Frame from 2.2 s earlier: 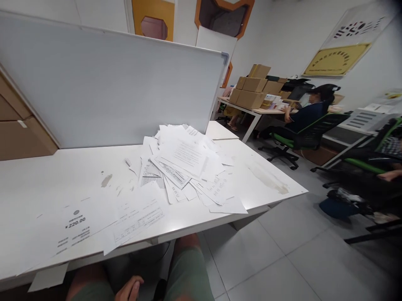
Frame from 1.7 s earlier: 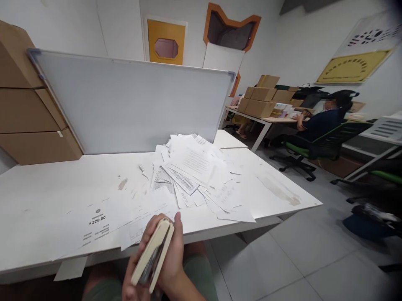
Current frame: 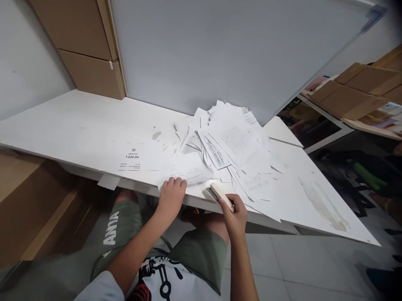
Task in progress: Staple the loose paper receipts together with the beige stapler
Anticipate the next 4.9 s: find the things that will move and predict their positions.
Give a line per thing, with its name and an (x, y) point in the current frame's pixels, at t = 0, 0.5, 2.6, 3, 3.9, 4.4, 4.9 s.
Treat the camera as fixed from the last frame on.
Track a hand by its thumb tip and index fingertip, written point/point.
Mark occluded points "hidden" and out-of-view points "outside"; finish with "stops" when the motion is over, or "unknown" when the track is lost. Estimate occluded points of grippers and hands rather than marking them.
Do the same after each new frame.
beige stapler: (220, 196) (204, 186) hidden (190, 181) (190, 181) (190, 181) (191, 175)
white receipt marked 220.00: (131, 160) (131, 160) (131, 160) (131, 160) (131, 160) (134, 167) (152, 165)
white sheet with faint printed table: (184, 171) (184, 174) (169, 167) (163, 175) (249, 161) hidden hidden
left hand: (178, 190)/(183, 185) (193, 192)/(195, 187) (128, 235)/(136, 229) (123, 235)/(132, 229) unknown
right hand: (221, 197)/(222, 199) (205, 189)/(206, 185) (176, 195)/(172, 176) (177, 194)/(164, 183) (233, 157)/(247, 154) (205, 200)/(211, 185) (206, 183)/(195, 172)

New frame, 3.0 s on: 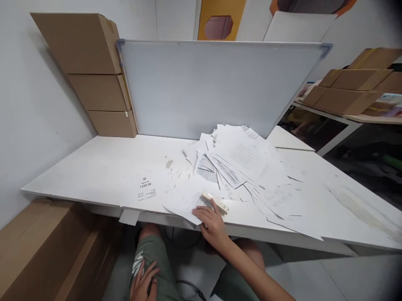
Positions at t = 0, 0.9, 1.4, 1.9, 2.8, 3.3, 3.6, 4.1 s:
white receipt marked 220.00: (143, 187) (143, 187) (156, 196) (173, 192) (177, 198) (177, 201) (177, 199) (186, 202)
white sheet with faint printed table: (187, 201) (269, 175) hidden hidden hidden hidden hidden hidden
right hand: (204, 220)/(189, 209) (251, 174)/(264, 169) (235, 223)/(237, 206) (231, 204)/(217, 193) (230, 204)/(220, 193) (231, 205)/(222, 196) (229, 204)/(221, 195) (225, 206)/(220, 195)

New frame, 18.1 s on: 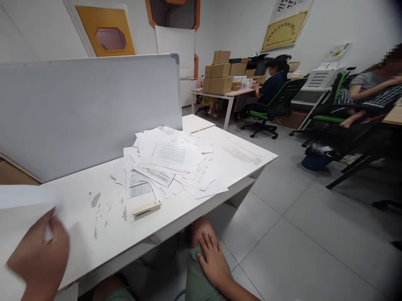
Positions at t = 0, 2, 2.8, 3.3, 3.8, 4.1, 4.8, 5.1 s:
white receipt marked 220.00: (25, 226) (188, 169) stops
bunch of white printed papers: (154, 171) (160, 178) (161, 168) (102, 217) outside outside outside outside
white sheet with round stamp: hidden hidden hidden hidden (14, 261) (20, 258) (63, 274) (83, 265)
left hand: (61, 229)/(44, 209) (155, 158)/(138, 157) (150, 154)/(146, 151) unknown

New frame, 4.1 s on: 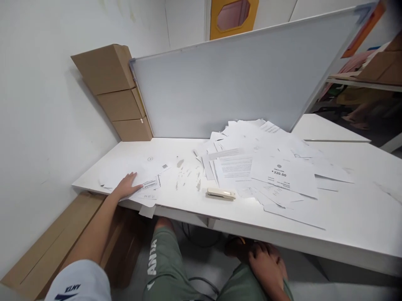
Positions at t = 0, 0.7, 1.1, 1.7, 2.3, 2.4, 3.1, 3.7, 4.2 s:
white sheet with round stamp: (138, 167) (153, 189) (163, 192) (174, 191) (174, 195) (177, 198) (183, 198) stops
left hand: (140, 184)/(133, 173) (146, 212)/(154, 210) (181, 219)/(187, 203) (192, 213)/(200, 200) (202, 220)/(209, 210) (205, 221)/(212, 211) (211, 242)/(220, 227) (133, 250)/(136, 239) (177, 220)/(177, 219)
right hand: (254, 254)/(253, 248) (236, 268)/(230, 255) (225, 213)/(224, 198) (223, 207)/(223, 193) (223, 208)/(222, 194) (223, 208)/(223, 194) (225, 209)/(221, 194) (225, 210)/(221, 195) (223, 207)/(220, 192)

